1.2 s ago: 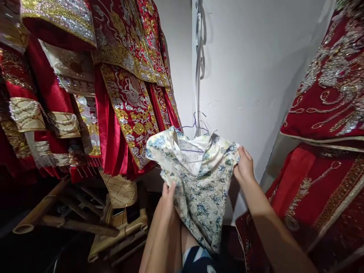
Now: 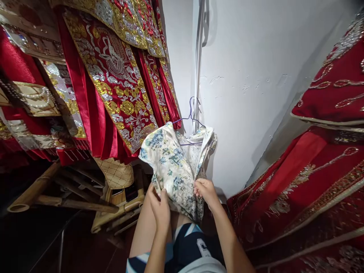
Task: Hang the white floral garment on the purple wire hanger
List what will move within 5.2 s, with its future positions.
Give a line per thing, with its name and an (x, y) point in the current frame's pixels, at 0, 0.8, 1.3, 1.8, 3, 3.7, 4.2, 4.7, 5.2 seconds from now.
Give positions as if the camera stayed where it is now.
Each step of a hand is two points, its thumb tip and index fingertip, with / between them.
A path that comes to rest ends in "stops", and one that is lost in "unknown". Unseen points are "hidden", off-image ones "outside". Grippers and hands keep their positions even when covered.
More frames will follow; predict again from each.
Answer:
white floral garment: (179, 168) (191, 166) (195, 170) (189, 160) (201, 198) (187, 170) (195, 166) (202, 169) (193, 164)
purple wire hanger: (190, 127) (190, 127) (190, 127) (190, 127) (190, 127) (190, 127) (202, 122) (197, 123) (190, 122)
left hand: (164, 189)/(157, 183) (198, 195)/(197, 200) (194, 125)/(196, 129) (153, 150)/(151, 157) unknown
right hand: (193, 183)/(194, 188) (196, 127)/(194, 131) (197, 130)/(197, 135) (196, 168)/(195, 173) (215, 184)/(211, 184) (208, 144)/(209, 149) (225, 134)/(231, 122) (228, 128)/(225, 134) (206, 140)/(204, 138)

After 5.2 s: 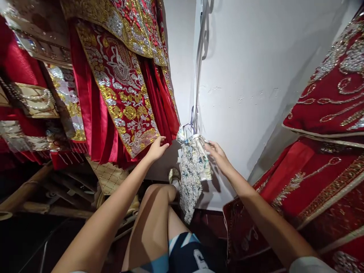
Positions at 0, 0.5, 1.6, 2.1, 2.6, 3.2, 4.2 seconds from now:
white floral garment: (192, 168) (190, 165) hidden (189, 184) (201, 173) (193, 174) (199, 169)
purple wire hanger: (191, 127) (195, 124) hidden (196, 138) (205, 124) (198, 136) (198, 136)
left hand: (168, 143)/(167, 138) (186, 157)/(183, 146) unknown
right hand: (204, 145)/(203, 143) (200, 159)/(195, 158) (187, 180)/(181, 162) (244, 148)/(241, 149) (249, 137)/(245, 141) (207, 184)/(209, 185) (205, 158)/(206, 162)

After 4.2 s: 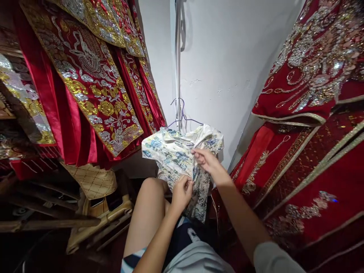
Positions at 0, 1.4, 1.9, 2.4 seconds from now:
white floral garment: (185, 161) (185, 162) (193, 198) (193, 179)
left hand: (191, 181)/(191, 186) (150, 153)/(154, 154) (185, 165)/(187, 168) (183, 180)/(179, 183)
right hand: (189, 149)/(191, 153) (190, 164)/(192, 170) (201, 169)/(196, 177) (194, 145)/(194, 142)

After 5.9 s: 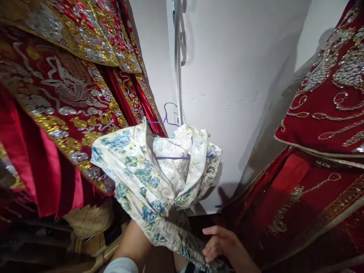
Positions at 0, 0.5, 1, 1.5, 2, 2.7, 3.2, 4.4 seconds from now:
white floral garment: hidden (169, 192) (172, 185) (185, 186) (185, 188) (183, 189) (186, 184) (190, 207)
right hand: (219, 242)/(202, 235) (191, 219)/(188, 225) (188, 210)/(191, 221) (187, 227)/(189, 235) (186, 161)/(185, 164) (186, 171)/(188, 172) (184, 217)/(185, 222) (205, 172)/(198, 165)

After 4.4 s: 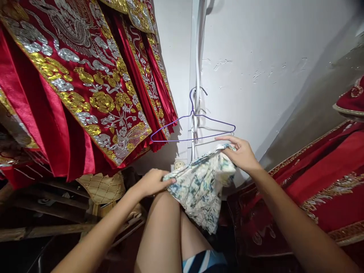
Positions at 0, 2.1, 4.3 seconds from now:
white floral garment: (202, 186) (208, 176) (189, 167)
purple wire hanger: (193, 127) (199, 122) (207, 118)
left hand: (177, 182)/(167, 187) (163, 138)/(165, 141) unknown
right hand: (222, 151)/(214, 144) (256, 134)/(244, 137) (191, 187)/(192, 196)

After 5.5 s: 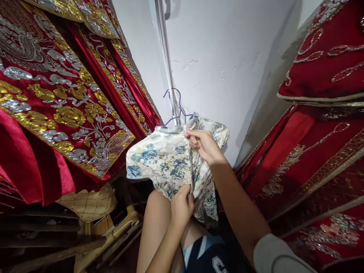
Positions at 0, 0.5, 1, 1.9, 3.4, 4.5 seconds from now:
white floral garment: (179, 163) (183, 163) (171, 161) (195, 209) (193, 171) (192, 173)
left hand: (189, 195)/(190, 200) (177, 142)/(179, 135) unknown
right hand: (187, 133)/(187, 139) (184, 129)/(184, 137) (185, 165)/(188, 172) (185, 189)/(183, 191) (221, 137)/(225, 124) (190, 142)/(187, 144)

